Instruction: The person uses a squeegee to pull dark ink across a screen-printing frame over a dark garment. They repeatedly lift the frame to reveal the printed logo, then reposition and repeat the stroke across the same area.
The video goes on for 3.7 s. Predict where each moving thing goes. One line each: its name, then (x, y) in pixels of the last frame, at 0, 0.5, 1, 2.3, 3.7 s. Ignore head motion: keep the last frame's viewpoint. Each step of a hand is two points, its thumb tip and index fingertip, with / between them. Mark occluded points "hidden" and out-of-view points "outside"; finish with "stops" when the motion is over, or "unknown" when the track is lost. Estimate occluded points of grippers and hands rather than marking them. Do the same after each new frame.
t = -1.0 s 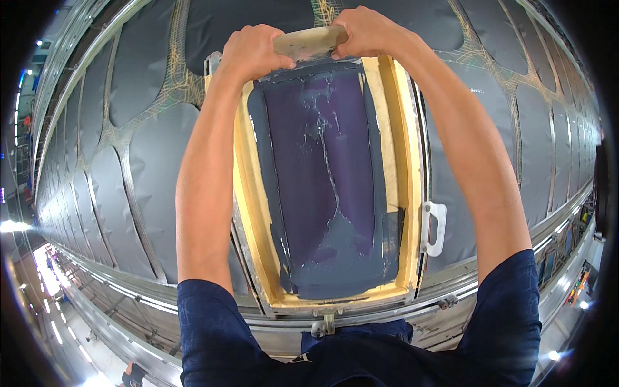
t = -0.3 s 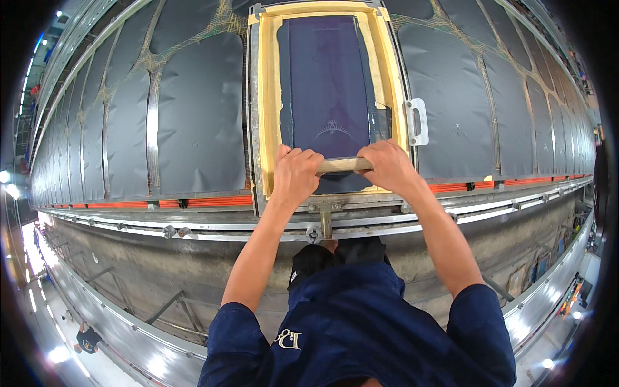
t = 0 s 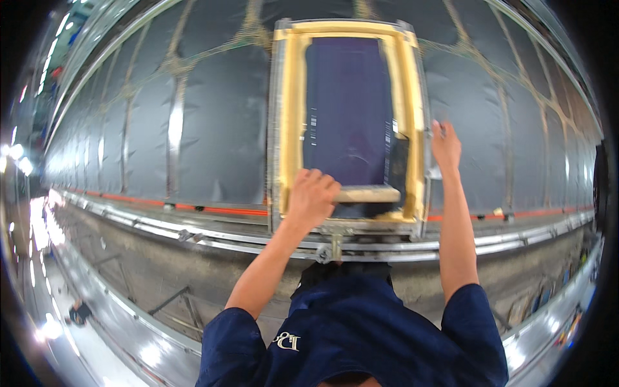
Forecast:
wooden-handled squeegee: (354, 195) (283, 192) (220, 214) (234, 53) (236, 38)
yellow-edged screen-printing frame: (348, 118) (297, 109) (242, 117) (240, 123) (240, 123)
left hand: (329, 201)/(336, 189) (264, 195)/(268, 186) (204, 216)/(206, 209) (220, 67)/(221, 55) (221, 53)/(223, 42)
right hand: (433, 124)/(439, 124) (378, 117)/(383, 120) (298, 116)/(305, 119) (249, 61)/(257, 51) (249, 45)/(256, 36)

